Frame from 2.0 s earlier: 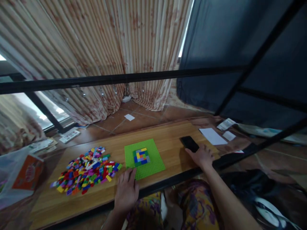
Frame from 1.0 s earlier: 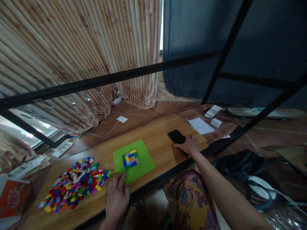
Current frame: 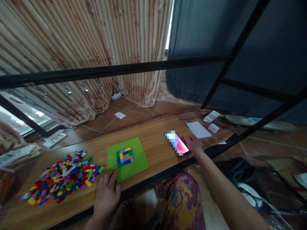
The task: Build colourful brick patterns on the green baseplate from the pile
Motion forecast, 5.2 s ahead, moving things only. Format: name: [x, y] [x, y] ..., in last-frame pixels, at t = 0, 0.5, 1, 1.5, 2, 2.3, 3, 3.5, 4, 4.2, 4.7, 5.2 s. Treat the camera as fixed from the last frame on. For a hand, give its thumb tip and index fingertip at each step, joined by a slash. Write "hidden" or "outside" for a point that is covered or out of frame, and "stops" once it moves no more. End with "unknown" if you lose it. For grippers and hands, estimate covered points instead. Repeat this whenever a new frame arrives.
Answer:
left hand: [116, 181]/[119, 171] [116, 184]/[119, 171] [116, 185]/[118, 173] [116, 185]/[119, 173] [116, 184]/[119, 172] [115, 185]/[119, 172] [114, 176]/[118, 169] [113, 165]/[117, 156] [85, 170]/[97, 160] [85, 172]/[98, 162] [75, 168]/[85, 159] [46, 177]/[54, 171]
right hand: [184, 135]/[184, 141] [187, 167]/[189, 162] [182, 174]/[180, 171] [182, 176]/[181, 173] [141, 170]/[140, 170] [120, 151]/[118, 153] [129, 149]/[132, 142] [127, 150]/[133, 144] [125, 147]/[131, 142] [110, 157]/[110, 153] [100, 174]/[96, 170] [93, 176]/[88, 174]

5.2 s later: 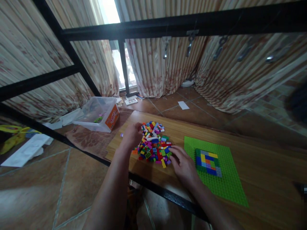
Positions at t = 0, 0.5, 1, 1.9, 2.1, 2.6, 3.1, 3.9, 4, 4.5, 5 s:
small pink brick piece: hidden hidden hidden [193, 150] [193, 152] [192, 152] [194, 149] [194, 151] [196, 151] [194, 155] [198, 154]
left hand: [140, 129]/[143, 127] [159, 127]/[156, 126] [156, 129]/[156, 126] [194, 148]/[191, 151] [197, 148]/[193, 152] [196, 147]/[192, 151] [196, 147]/[192, 146] [196, 148]/[194, 148] [197, 148]/[195, 149] [200, 152]/[195, 154] [196, 147]/[190, 147]
right hand: [172, 157]/[167, 150] [175, 158]/[169, 153] [178, 156]/[172, 153] [196, 144]/[192, 146] [195, 144]/[191, 147] [195, 146]/[191, 148] [200, 146]/[196, 147] [197, 146]/[195, 149] [199, 145]/[195, 147] [196, 146]/[194, 150] [200, 144]/[196, 148]

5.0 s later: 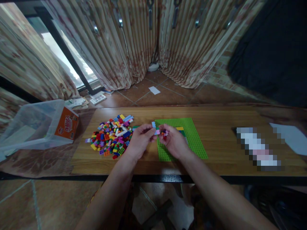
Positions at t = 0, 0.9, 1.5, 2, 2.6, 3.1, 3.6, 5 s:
light blue long brick: [154, 125] [136, 119] [110, 117] [121, 119] [156, 138] [164, 144] [187, 122] [178, 127]
small pink brick piece: [164, 134] [157, 136] [133, 137] hidden hidden hidden hidden hidden
left hand: [159, 129]/[156, 130] [141, 123]/[139, 124] [115, 118]/[115, 121] [125, 122]/[125, 123] [159, 135]/[158, 140] [167, 139]/[164, 145] [165, 135]/[165, 137] [167, 130]/[169, 122]
right hand: [163, 125]/[161, 129] [158, 132]/[157, 132] [134, 125]/[130, 129] [140, 123]/[137, 122] [158, 139]/[155, 132] [167, 148]/[162, 143] [192, 125]/[190, 125] [182, 126]/[179, 127]

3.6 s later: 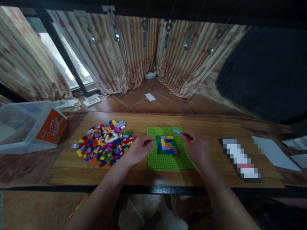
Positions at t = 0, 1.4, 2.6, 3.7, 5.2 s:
light blue long brick: [177, 132] [169, 136] stops
white long brick: [112, 139] [112, 139] [112, 139] hidden [142, 134]
left hand: [156, 144]/[156, 146] [158, 139]/[161, 131] [162, 135]/[164, 128] [105, 131]/[112, 129] [138, 138]/[140, 137]
right hand: [182, 135]/[180, 135] [173, 135]/[170, 136] [177, 133]/[172, 132] [174, 133]/[172, 133] [171, 133]/[168, 131]

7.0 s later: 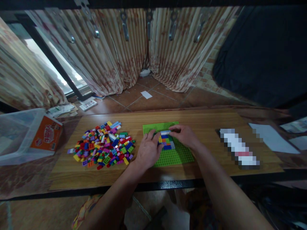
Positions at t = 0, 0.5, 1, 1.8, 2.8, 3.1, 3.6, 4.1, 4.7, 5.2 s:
dark blue brick: hidden hidden hidden hidden [152, 142] [159, 141] [173, 137] [171, 137] [171, 137] [167, 136]
left hand: [162, 145]/[160, 133] [164, 144]/[163, 134] [164, 145]/[163, 133] [117, 141]/[121, 134] [153, 143]/[154, 133] [158, 142]/[158, 134] [159, 143]/[161, 139] [159, 144]/[161, 142] stops
right hand: [169, 133]/[168, 130] [169, 134]/[168, 131] [169, 134]/[168, 131] [173, 129]/[172, 130] [155, 147]/[153, 138] [161, 146]/[158, 138] [174, 141]/[171, 135] [172, 142]/[169, 134] [172, 142]/[171, 136] [167, 137]/[172, 140]

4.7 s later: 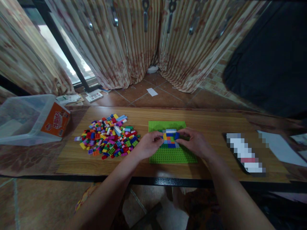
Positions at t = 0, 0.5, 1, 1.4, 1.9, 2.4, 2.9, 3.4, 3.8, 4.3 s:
left hand: [163, 141]/[167, 140] [164, 141]/[166, 139] [164, 141]/[167, 140] [164, 141]/[167, 139] [164, 141]/[167, 139] [164, 141]/[166, 139] [126, 125]/[131, 123] [126, 131]/[132, 133] [134, 132]/[137, 134] [151, 138]/[154, 137]
right hand: [177, 141]/[176, 135] [172, 135]/[177, 138] [175, 131]/[177, 133] [172, 129]/[176, 131] [172, 130]/[175, 133] [181, 124]/[177, 130] [185, 121]/[180, 127] [176, 125]/[176, 129] [177, 125]/[175, 129] [170, 128]/[172, 127]

